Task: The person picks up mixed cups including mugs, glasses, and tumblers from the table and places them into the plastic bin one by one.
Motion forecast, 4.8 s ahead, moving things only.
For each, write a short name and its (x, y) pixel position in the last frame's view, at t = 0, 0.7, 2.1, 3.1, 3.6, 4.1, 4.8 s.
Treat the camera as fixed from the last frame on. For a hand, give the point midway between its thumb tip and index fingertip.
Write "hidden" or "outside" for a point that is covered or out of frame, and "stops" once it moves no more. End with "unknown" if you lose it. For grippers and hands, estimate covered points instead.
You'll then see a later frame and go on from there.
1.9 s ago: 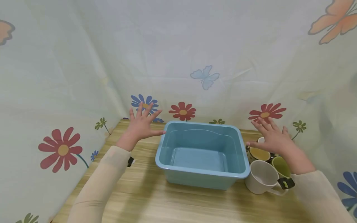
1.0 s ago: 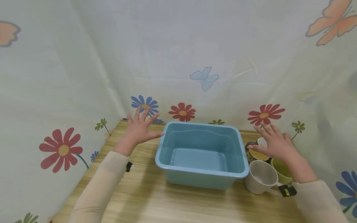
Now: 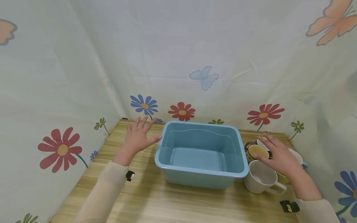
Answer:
left hand: (155, 127) (152, 131) (158, 137) stops
right hand: (250, 146) (249, 155) (246, 167) (250, 171) (251, 172) (251, 172) (252, 170)

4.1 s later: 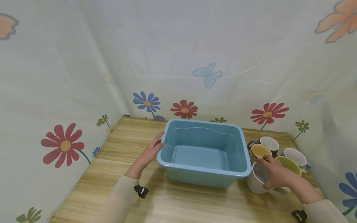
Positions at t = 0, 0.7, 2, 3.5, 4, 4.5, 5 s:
white mug: (261, 178) (261, 175) (269, 165) (273, 147) (271, 141) (268, 134) (264, 130)
right hand: (254, 172) (254, 169) (265, 157) (269, 139) (268, 132) (265, 126) (258, 123)

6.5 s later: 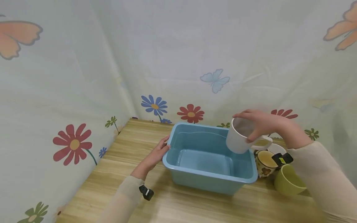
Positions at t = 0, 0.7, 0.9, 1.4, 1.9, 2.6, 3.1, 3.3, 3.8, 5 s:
white mug: (241, 135) (227, 138) (224, 138) (216, 139) (209, 142) (202, 144) (198, 146) (196, 146) (194, 149) (190, 152)
right hand: (234, 130) (219, 132) (216, 132) (208, 133) (202, 135) (194, 139) (190, 140) (189, 140) (186, 143) (181, 147)

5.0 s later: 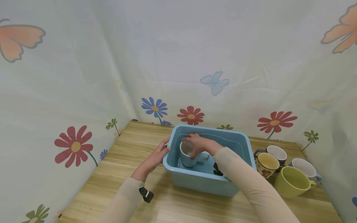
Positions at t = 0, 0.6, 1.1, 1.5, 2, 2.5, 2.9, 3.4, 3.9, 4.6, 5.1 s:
right hand: (182, 148) (180, 148) (180, 148) (180, 148) (180, 148) (183, 144) (184, 140) (191, 138) (199, 135) (216, 141) (227, 146)

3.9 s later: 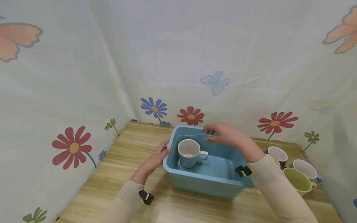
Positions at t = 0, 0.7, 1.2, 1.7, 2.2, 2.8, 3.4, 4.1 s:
green mug: (297, 181) (297, 181) (297, 181) (297, 181) (297, 181) (297, 181) (297, 181) (291, 184)
right hand: (199, 136) (217, 142) (227, 147) (241, 153) (252, 157) (265, 164) (277, 170) (283, 174)

